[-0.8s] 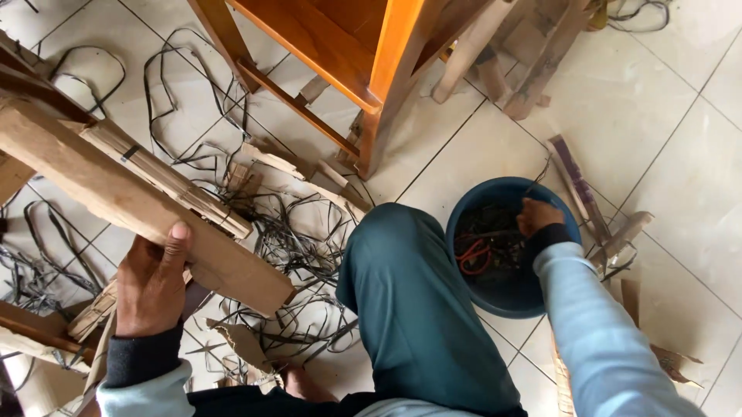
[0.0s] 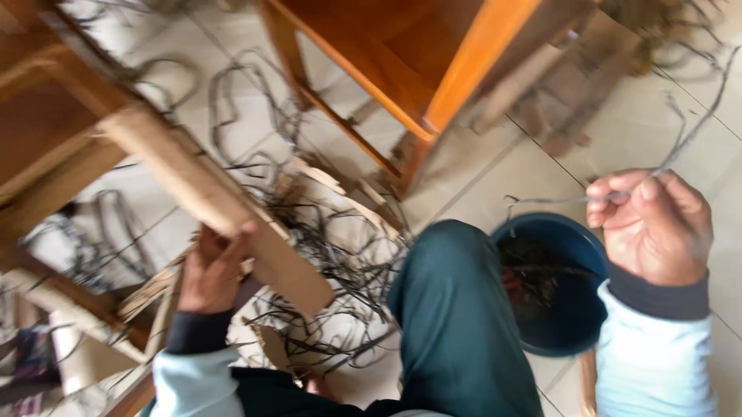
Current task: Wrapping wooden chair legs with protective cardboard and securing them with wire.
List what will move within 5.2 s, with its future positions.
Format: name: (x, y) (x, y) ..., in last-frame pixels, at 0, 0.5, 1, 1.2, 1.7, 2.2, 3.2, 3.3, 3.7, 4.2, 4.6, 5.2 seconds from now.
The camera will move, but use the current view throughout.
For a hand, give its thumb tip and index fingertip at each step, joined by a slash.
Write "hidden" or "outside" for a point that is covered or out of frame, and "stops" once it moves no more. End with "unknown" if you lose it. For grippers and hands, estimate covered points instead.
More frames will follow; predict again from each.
thin dark tying wire: (656, 173) (303, 137) (267, 167) (262, 166) (251, 169) (186, 179) (204, 168) (206, 168) (200, 176) (181, 178) (174, 178) (162, 176)
long brown cardboard strip: (218, 208) (265, 230) (279, 233) (280, 229) (267, 234) (225, 251) (242, 247) (242, 247) (235, 253) (229, 254) (231, 256) (237, 254)
left hand: (249, 237)/(242, 212) (219, 216)/(236, 224) (213, 204)/(239, 202) (219, 195)/(232, 193) (181, 194)/(198, 192) (128, 190)/(157, 178) (211, 188)/(193, 170) (215, 186)/(205, 176) (203, 182)/(201, 175) (220, 195)/(216, 200) (192, 185)/(202, 207) (168, 177)/(188, 206)
right hand: (638, 189)/(617, 188) (299, 150)/(294, 155) (264, 174)/(261, 182) (265, 172)/(262, 181) (247, 164)/(247, 178) (203, 168)/(191, 176) (199, 156)/(197, 169) (205, 152)/(205, 162) (198, 162)/(211, 177) (147, 179)/(173, 196) (184, 171)/(169, 163) (204, 192)/(178, 169)

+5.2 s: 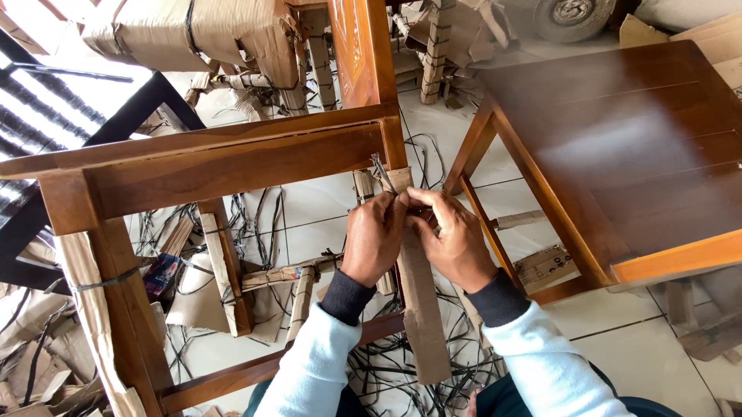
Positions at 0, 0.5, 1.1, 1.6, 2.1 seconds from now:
thin dark tying wire: (395, 192) (398, 209) (408, 214) (408, 208) (406, 203)
left hand: (405, 197)/(399, 222) (386, 190)/(381, 178) (407, 221)/(406, 210) (393, 213)/(397, 205) (361, 199)/(370, 214)
right hand: (411, 216)/(409, 193) (425, 213)/(411, 213) (410, 210)/(407, 218) (421, 199)/(423, 204) (441, 183)/(425, 198)

